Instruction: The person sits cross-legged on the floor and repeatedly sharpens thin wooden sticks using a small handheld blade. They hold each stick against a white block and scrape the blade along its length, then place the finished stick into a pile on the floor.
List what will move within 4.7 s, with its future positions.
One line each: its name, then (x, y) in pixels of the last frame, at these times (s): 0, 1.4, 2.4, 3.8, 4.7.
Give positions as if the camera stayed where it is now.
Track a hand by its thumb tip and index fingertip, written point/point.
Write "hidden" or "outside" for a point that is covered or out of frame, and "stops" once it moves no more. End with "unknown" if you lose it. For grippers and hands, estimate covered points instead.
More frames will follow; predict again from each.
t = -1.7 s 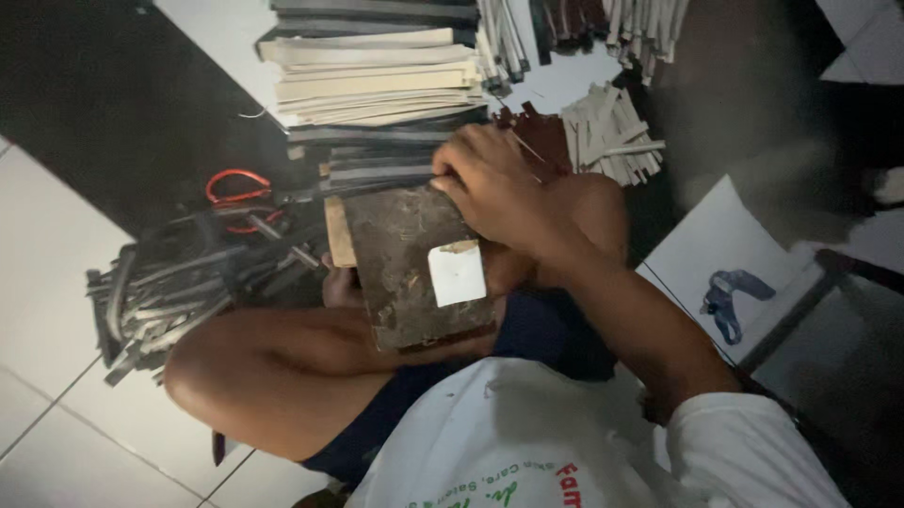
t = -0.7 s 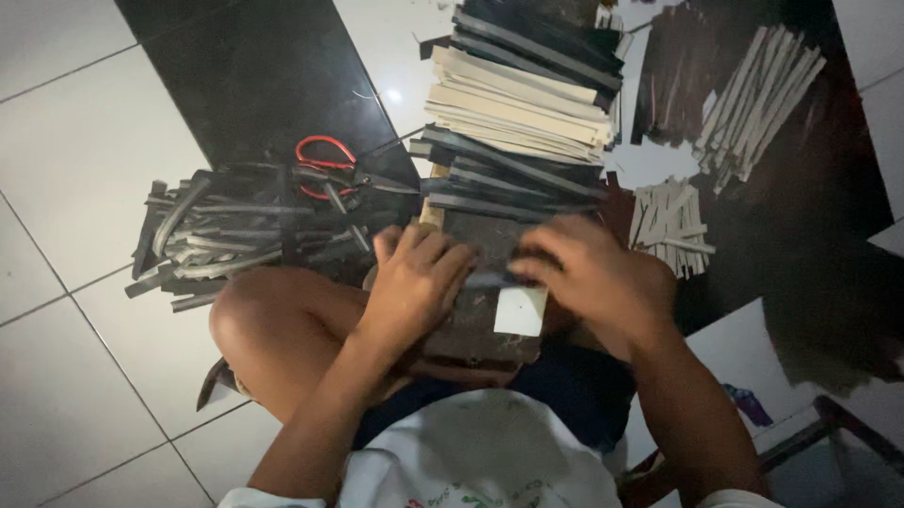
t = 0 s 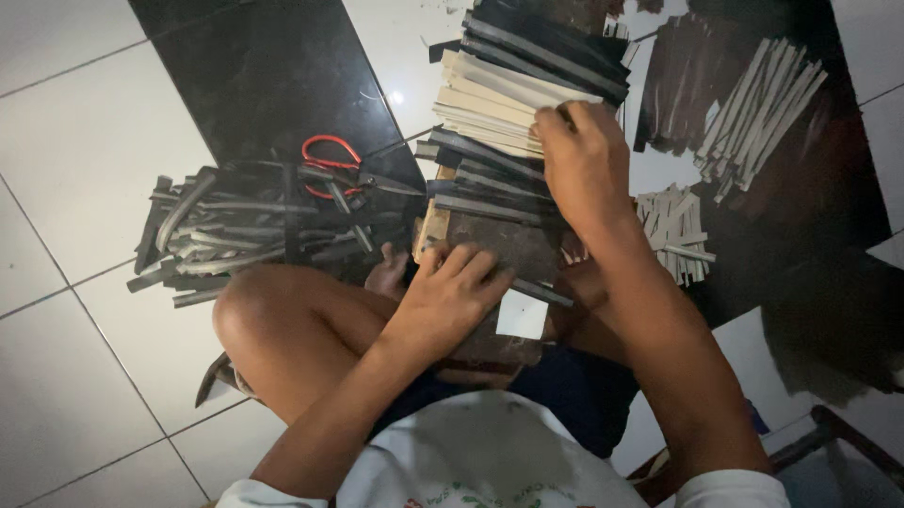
black strip with grey stripe: (508, 282) (484, 285) (496, 282) (490, 278) (473, 269)
cream flat strip: (508, 107) (504, 286) (504, 292) (489, 283) (470, 273)
left hand: (488, 299)/(509, 270) (442, 261)/(443, 250) (453, 262)/(449, 250) (468, 304)/(475, 271) (474, 321)/(490, 284)
right hand: (540, 125)/(541, 109) (518, 290)/(520, 283) (519, 298)/(523, 288) (511, 298)/(529, 289) (504, 291)/(522, 283)

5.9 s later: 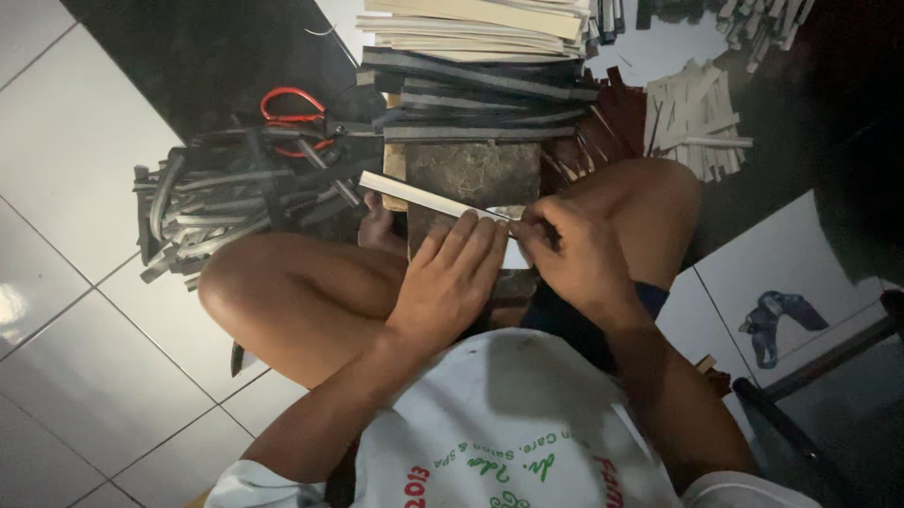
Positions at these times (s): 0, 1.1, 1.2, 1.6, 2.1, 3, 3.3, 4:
black strip with grey stripe: (444, 209) (444, 203) (446, 200) (449, 178) (501, 236) hidden hidden hidden
cream flat strip: (442, 203) (442, 206) (444, 203) (444, 184) (494, 240) hidden hidden hidden
black strip with grey stripe: hidden hidden hidden hidden hidden (465, 127) (459, 124) (474, 232)
cream flat strip: hidden hidden hidden hidden hidden hidden (450, 9) (656, 136)
left hand: (487, 266)/(500, 223) (491, 261)/(505, 223) (489, 260)/(501, 225) (520, 250)/(512, 238) (448, 181)/(446, 193) (424, 197)/(422, 184) (410, 132)/(376, 94) (462, 245)/(466, 225)
right hand: (517, 229)/(528, 219) (527, 251)/(533, 221) (522, 244)/(530, 217) (537, 253)/(528, 245) (551, 306)/(550, 305) (536, 28)/outside (498, 6)/outside (675, 165)/(673, 155)

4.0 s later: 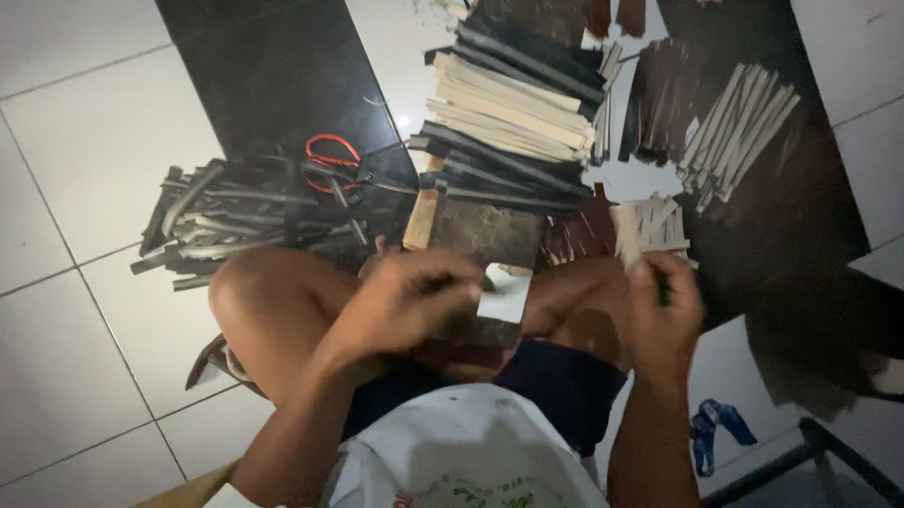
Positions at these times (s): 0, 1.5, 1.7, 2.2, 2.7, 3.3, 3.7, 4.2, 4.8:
black strip with grey stripe: (480, 284) (473, 281) (481, 287) (489, 283) (476, 273) (475, 272) (468, 271) stops
cream flat strip: (629, 243) (486, 284) (488, 287) (491, 289) (477, 278) (472, 275) (466, 272) stops
left hand: (472, 290)/(477, 275) (446, 253)/(428, 240) (446, 255)/(428, 239) (448, 280)/(457, 266) (457, 288)/(455, 262) (453, 296)/(461, 267) (455, 297)/(469, 275) (481, 323)/(496, 290) (483, 329)/(508, 302)
right hand: (641, 266)/(640, 259) (493, 288)/(498, 283) (496, 291)/(501, 286) (504, 296)/(515, 292) (492, 287)/(507, 289) (508, 296)/(524, 295) (511, 299)/(521, 294) (512, 301)/(523, 297) (527, 313)/(530, 307)

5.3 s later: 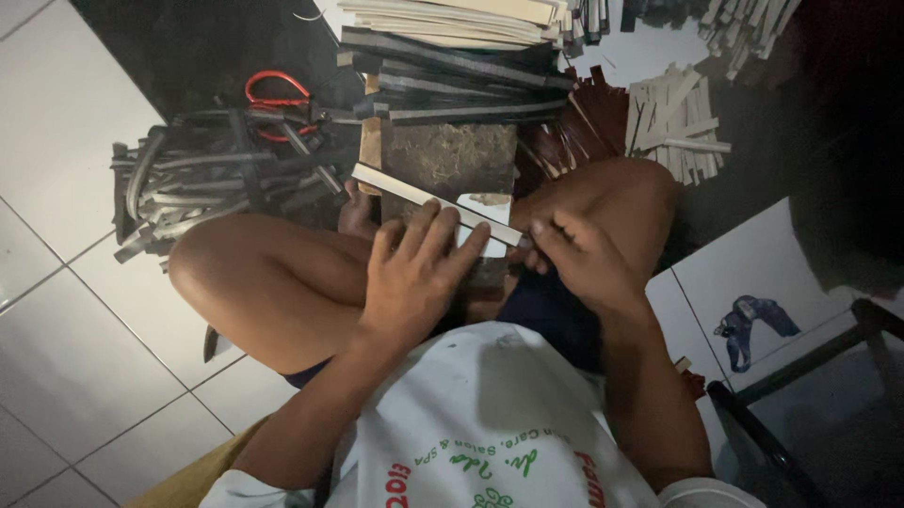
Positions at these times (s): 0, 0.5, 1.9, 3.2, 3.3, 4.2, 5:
black strip with grey stripe: (439, 200) (431, 197) (490, 219) hidden hidden hidden hidden
cream flat strip: (436, 205) (428, 202) (483, 222) hidden hidden hidden hidden
black strip with grey stripe: hidden hidden hidden (444, 108) (444, 108) (445, 172) (439, 203)
cream flat strip: hidden hidden hidden hidden outside (650, 120) (477, 204)
left hand: (459, 255)/(483, 225) (458, 257)/(477, 228) (472, 217)/(471, 229) (399, 180)/(395, 166) (406, 182)/(403, 171) (453, 187)/(454, 152) (405, 184)/(395, 168)
right hand: (533, 225)/(523, 238) (503, 234)/(514, 226) (537, 297)/(533, 298) outside outside (645, 160)/(645, 136) (484, 209)/(483, 199)

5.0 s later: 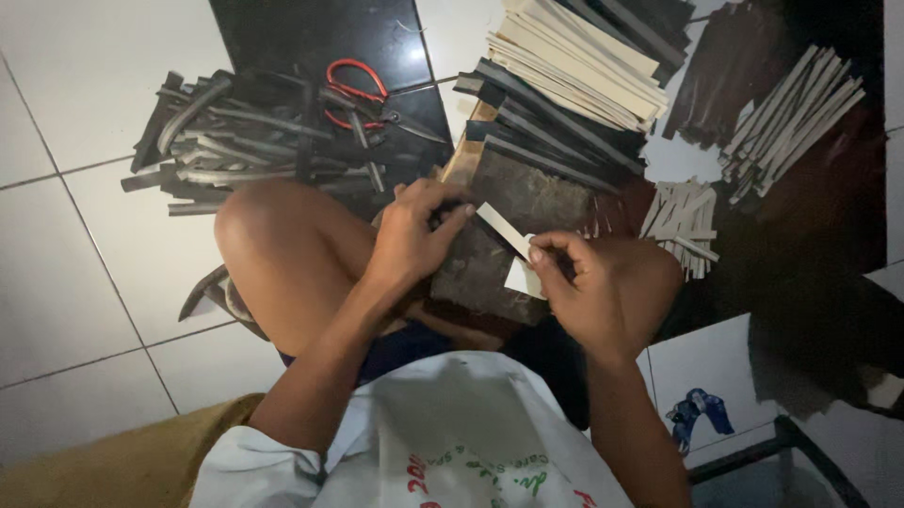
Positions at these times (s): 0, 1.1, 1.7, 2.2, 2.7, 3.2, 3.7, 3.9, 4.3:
black strip with grey stripe: (494, 237) (498, 243) (511, 226) (514, 224) (525, 220) (557, 151) (545, 160) stops
cream flat strip: (525, 248) (521, 251) (575, 168) (577, 187) (716, 233) (653, 269) (580, 236) (560, 238) (537, 237)
black strip with grey stripe: (551, 165) (551, 165) (551, 165) (561, 157) (710, 180) (623, 232) (536, 240) (541, 245) (523, 233)
left hand: (470, 211)/(465, 194) (478, 231)/(474, 199) (484, 208)/(483, 185) (468, 207)/(493, 187) (482, 204)/(493, 186) (485, 164)/(506, 137) (480, 215)/(485, 190) stops
right hand: (533, 254)/(530, 245) (533, 254)/(528, 246) (567, 176)/(582, 155) (581, 186)/(586, 168) (684, 218)/(692, 215) (627, 261)/(631, 248) (568, 249)/(583, 226) (569, 238)/(573, 227) (542, 238)/(543, 232)

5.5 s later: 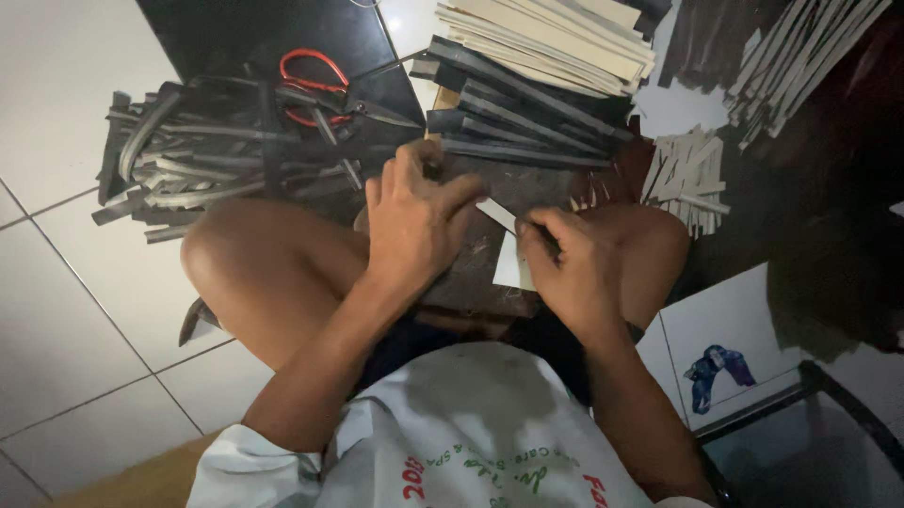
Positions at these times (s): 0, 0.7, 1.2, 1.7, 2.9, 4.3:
cream flat strip: (517, 227) (507, 226) (484, 213) (495, 224) (495, 230) (470, 216)
black strip with grey stripe: (508, 213) (503, 216) (481, 204) (494, 216) (497, 225) (472, 211)
left hand: (469, 208)/(479, 186) (471, 252)/(489, 212) (441, 270)/(461, 201) (443, 240)/(469, 203) (468, 252)/(489, 219) (472, 264)/(496, 221)
right hand: (523, 228)/(530, 217) (514, 233)/(527, 226) (492, 217)/(505, 206) (510, 227)/(526, 227) (529, 247)/(539, 247) (535, 255)/(545, 254)

